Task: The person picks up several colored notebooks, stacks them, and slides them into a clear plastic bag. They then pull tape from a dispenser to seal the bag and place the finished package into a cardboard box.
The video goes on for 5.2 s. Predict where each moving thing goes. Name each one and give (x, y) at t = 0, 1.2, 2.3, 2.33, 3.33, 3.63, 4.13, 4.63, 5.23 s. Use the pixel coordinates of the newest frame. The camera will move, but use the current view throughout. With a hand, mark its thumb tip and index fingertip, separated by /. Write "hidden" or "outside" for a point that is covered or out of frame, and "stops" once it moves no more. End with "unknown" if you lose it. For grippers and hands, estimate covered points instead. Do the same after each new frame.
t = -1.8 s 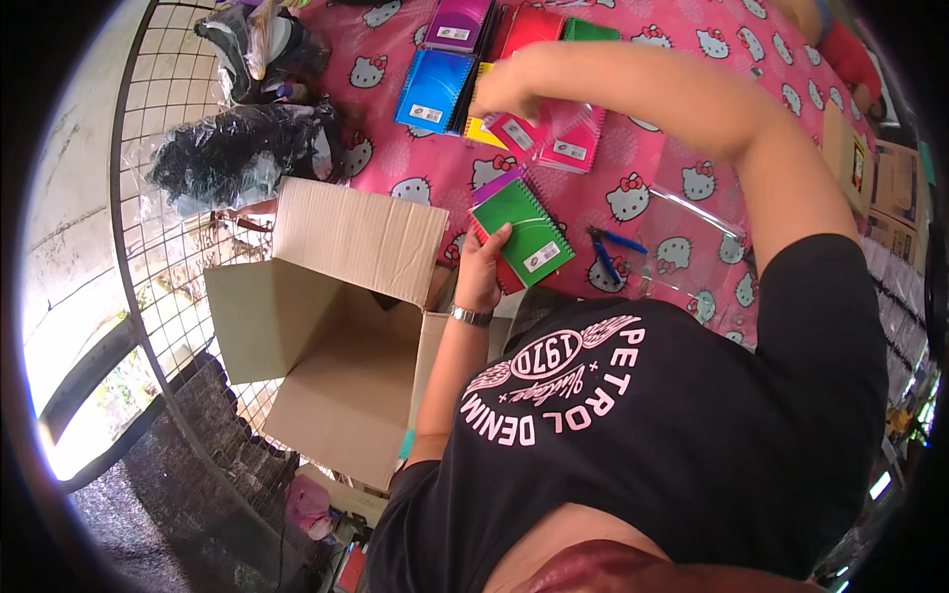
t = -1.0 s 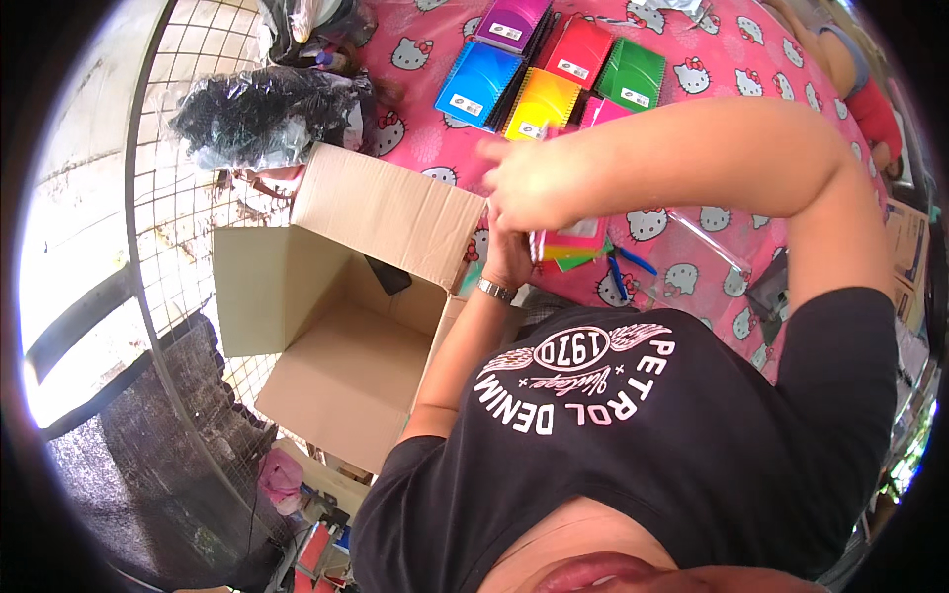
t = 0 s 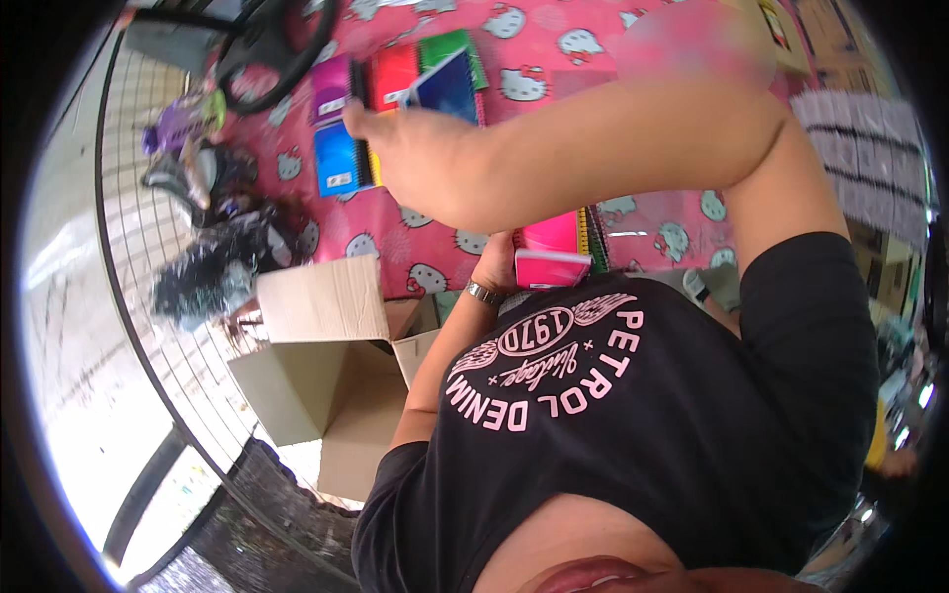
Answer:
stack of colored spiral notebooks: (555, 246) (635, 188) (635, 163) (631, 159) (624, 143) stops
left hand: (509, 201)/(541, 200) (621, 212)/(613, 160) (604, 181)/(604, 142) (603, 168)/(601, 131) (592, 138)/(584, 119) (570, 172)/(560, 150) (541, 223)/(547, 210) (564, 186)/(570, 178) (629, 204)/(634, 162)
right hand: (459, 190)/(450, 171) (629, 209)/(656, 151) (630, 165)/(656, 147) (637, 155)/(652, 148) (605, 230)/(611, 207) (592, 225)/(598, 217) (590, 218)/(588, 217) (638, 201)/(636, 189) (659, 122)/(645, 126)

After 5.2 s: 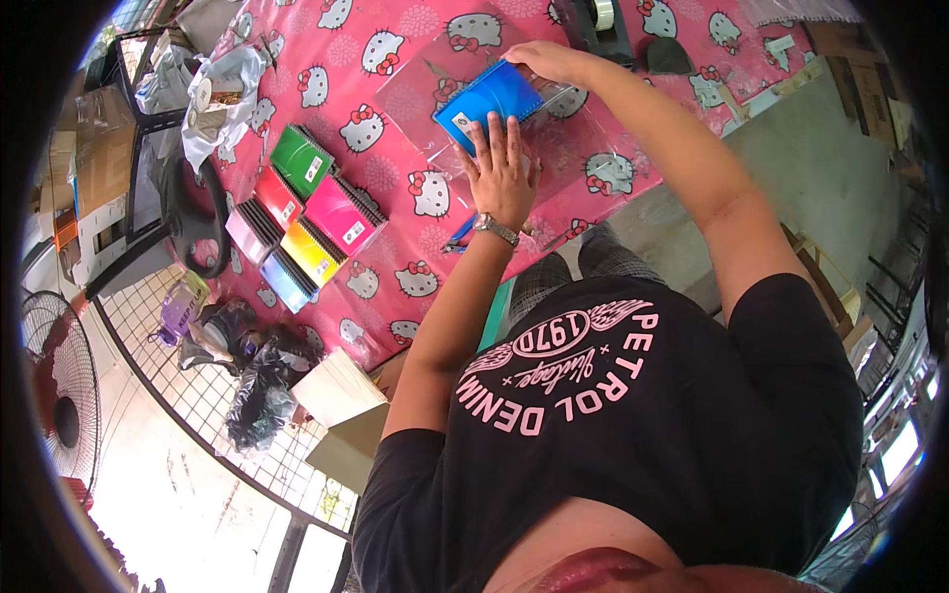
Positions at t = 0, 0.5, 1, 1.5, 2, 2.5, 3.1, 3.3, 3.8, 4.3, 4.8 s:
stack of colored spiral notebooks: (488, 105) (487, 111) (478, 115) (486, 104) (479, 102) (477, 107) (461, 113) (467, 119) (467, 116) (470, 108) (463, 117)
clear plastic wrapping sheet: (482, 101) (466, 98) (454, 98) (494, 91) (489, 83) (489, 97) (462, 104) (460, 110) (468, 113) (475, 106) (467, 107)
left hand: (537, 161)/(508, 119) (535, 167)/(511, 122) (476, 133)/(469, 105) (468, 138)/(460, 105) (468, 124)/(467, 121) (495, 130)/(471, 109) (468, 152)/(465, 127) (477, 148)/(468, 122) (470, 162)/(461, 129) (460, 153)/(452, 124) (467, 153)/(452, 119)
right hand: (508, 56)/(504, 68) (445, 51)/(444, 39) (470, 85)/(451, 74) (490, 105)/(487, 99) (468, 176)/(460, 128) (597, 48)/(601, 55) (480, 127)/(491, 122) (478, 124)/(485, 103) (561, 69)/(578, 57) (613, 66)/(609, 71) (470, 129)/(477, 115)

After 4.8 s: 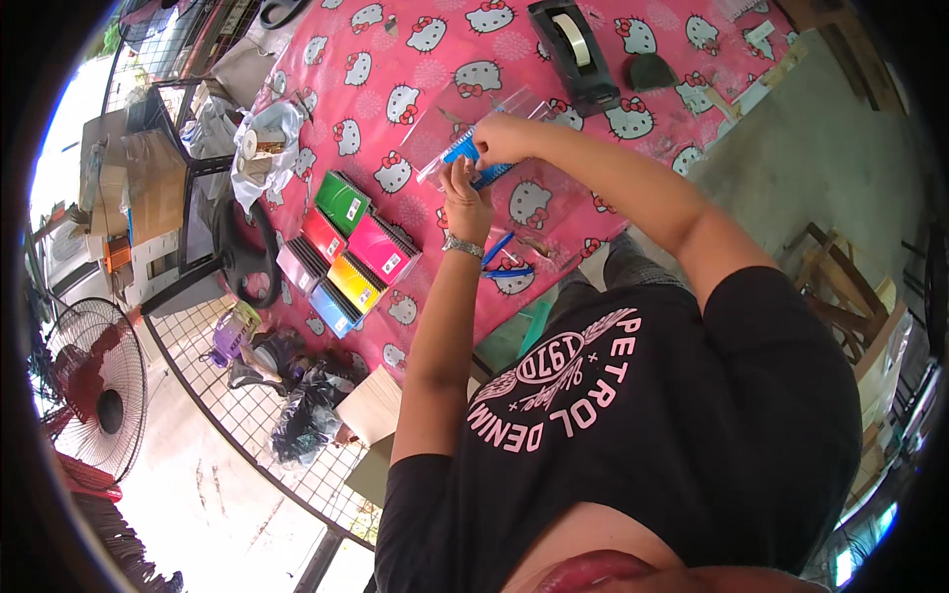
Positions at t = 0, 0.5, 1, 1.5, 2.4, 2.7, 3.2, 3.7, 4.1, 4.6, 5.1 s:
stack of colored spiral notebooks: (479, 156) (486, 153) (502, 170) (495, 174) (508, 171) (494, 164) (498, 162) (503, 166) (502, 170) (502, 179) (508, 177)
clear plastic wrapping sheet: (480, 147) (487, 148) (503, 165) (493, 172) (504, 169) (491, 160) (498, 162) (503, 166) (502, 170) (502, 179) (503, 170)
left hand: (486, 188)/(468, 158) (450, 147)/(443, 153) (468, 177)/(464, 172) (456, 179)/(471, 150) (491, 189)/(491, 178) (483, 184)/(478, 159) (479, 170)/(471, 147) (485, 173)/(483, 154) (485, 170)/(486, 154) (491, 217)/(464, 184) (448, 185)/(446, 174)
right hand: (485, 166)/(490, 153) (484, 186)/(492, 190) (521, 160)/(538, 156) (523, 161)/(501, 142) (515, 192)/(506, 172) (501, 171)/(504, 163) (597, 82)/(600, 91) (485, 148)/(498, 139) (497, 146)/(501, 122) (546, 193)/(509, 141) (539, 134)/(527, 111)

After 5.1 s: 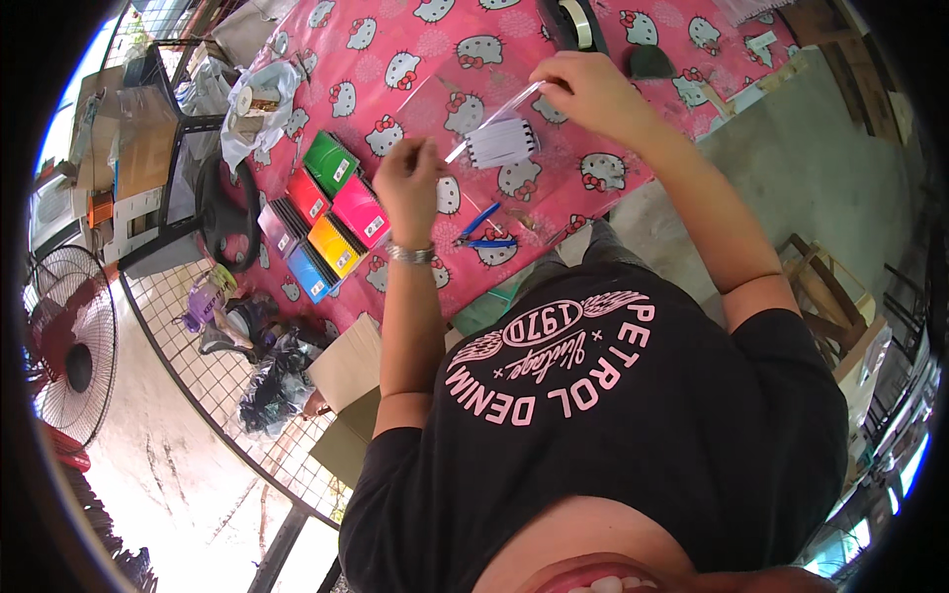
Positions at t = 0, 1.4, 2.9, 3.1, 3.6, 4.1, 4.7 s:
stack of colored spiral notebooks: (501, 144) (497, 140) (506, 101) (588, 20) outside outside outside
clear plastic wrapping sheet: (497, 136) (497, 137) (506, 101) (588, 20) outside outside outside
left hand: (440, 147)/(439, 137) (487, 147)/(478, 142) (472, 108)/(480, 89) (553, 88)/(556, 54) (476, 189)/(471, 176) (280, 246)/(278, 244) (274, 232)/(268, 230)
right hand: (537, 103)/(527, 81) (503, 136)/(511, 133) (525, 133)/(524, 76) (591, 17)/outside outside (365, 100)/(358, 95) (305, 183)/(308, 170)

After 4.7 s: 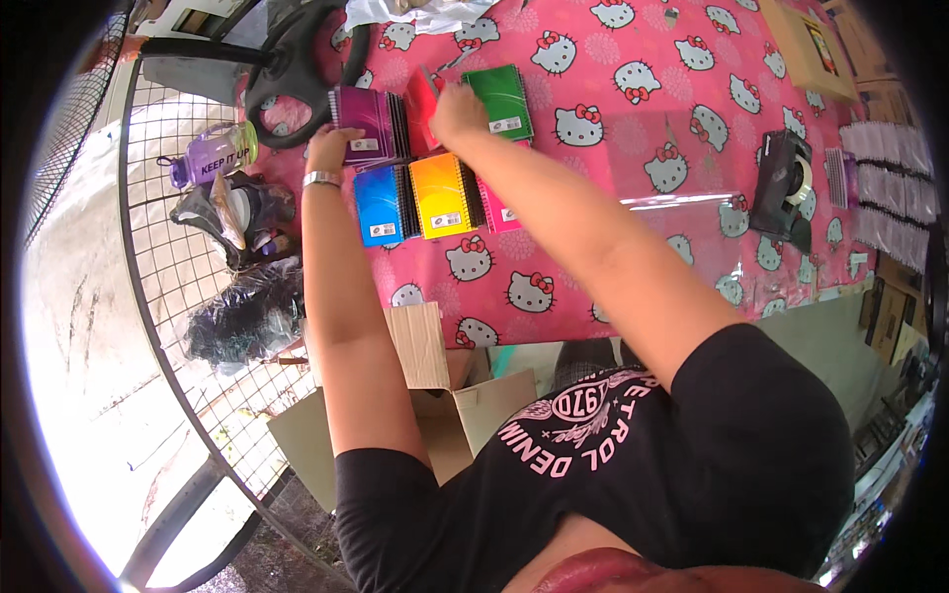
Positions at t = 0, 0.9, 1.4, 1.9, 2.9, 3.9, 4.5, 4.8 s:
stack of colored spiral notebooks: (360, 123) (453, 226) (546, 309) (502, 326) (499, 284) (552, 327) (544, 325) (500, 333)
yellow spiral notebook: (440, 194) (440, 194) (440, 194) hidden hidden (471, 186) (442, 207) (480, 230)
left hand: (366, 124)/(357, 116) (439, 231)/(430, 209) (540, 312)/(533, 279) (487, 328)/(476, 303) (434, 311)/(471, 271) (525, 341)/(547, 315) (526, 344)/(544, 316) (485, 346)/(507, 319)
right hand: (452, 98)/(460, 87) (492, 117)/(473, 97) (512, 196)/(482, 193) (454, 185)/(423, 191) (417, 284)/(402, 288) (419, 178)/(445, 157) (447, 158)/(433, 168) (487, 202)/(473, 217)

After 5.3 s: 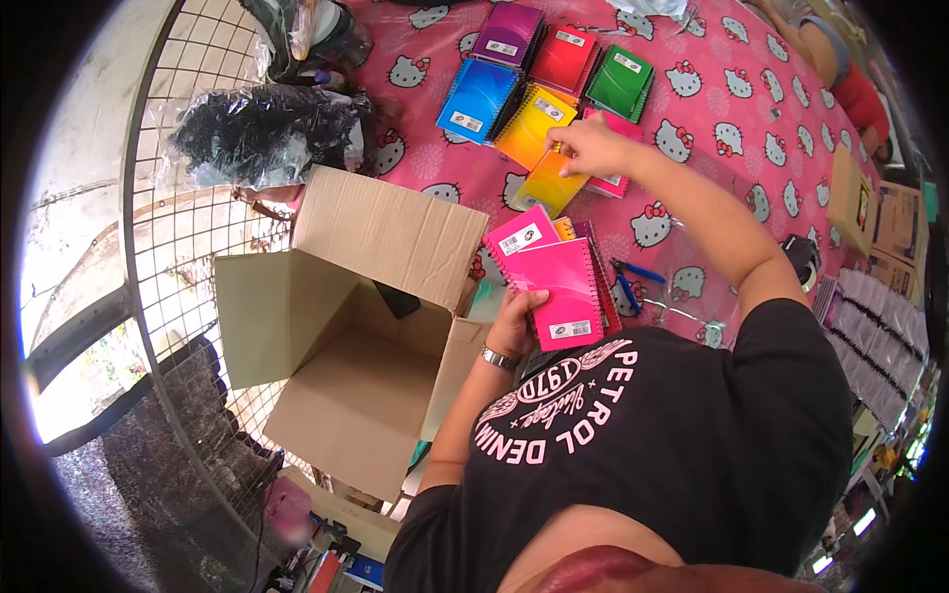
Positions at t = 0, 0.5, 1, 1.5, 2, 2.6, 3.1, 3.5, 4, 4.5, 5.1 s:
stack of colored spiral notebooks: (555, 282) (563, 261) (613, 306) (723, 267) (713, 264) (733, 253) (719, 237) (727, 242) (729, 244) (729, 244) (720, 237)
yellow spiral notebook: (552, 184) (536, 123) stops
left hand: (544, 292)/(551, 271) (543, 271)/(547, 252) (547, 244)/(590, 231) (690, 285)/(708, 236) (682, 280)/(693, 231) (704, 223)/(692, 194) (697, 207)/(690, 192) (698, 214)/(687, 188) (608, 263)/(617, 254) (659, 259)/(673, 246) (694, 287)/(714, 254)
right hand: (568, 178)/(553, 147) (475, 84)/(440, 77) (598, 249)/(580, 204) (699, 283)/(745, 245) (688, 279)/(722, 246) (733, 257)/(723, 251) (719, 242)/(725, 245) (656, 289)/(662, 281) (646, 281)/(648, 281) (688, 279)/(691, 270) (745, 232)/(749, 225)

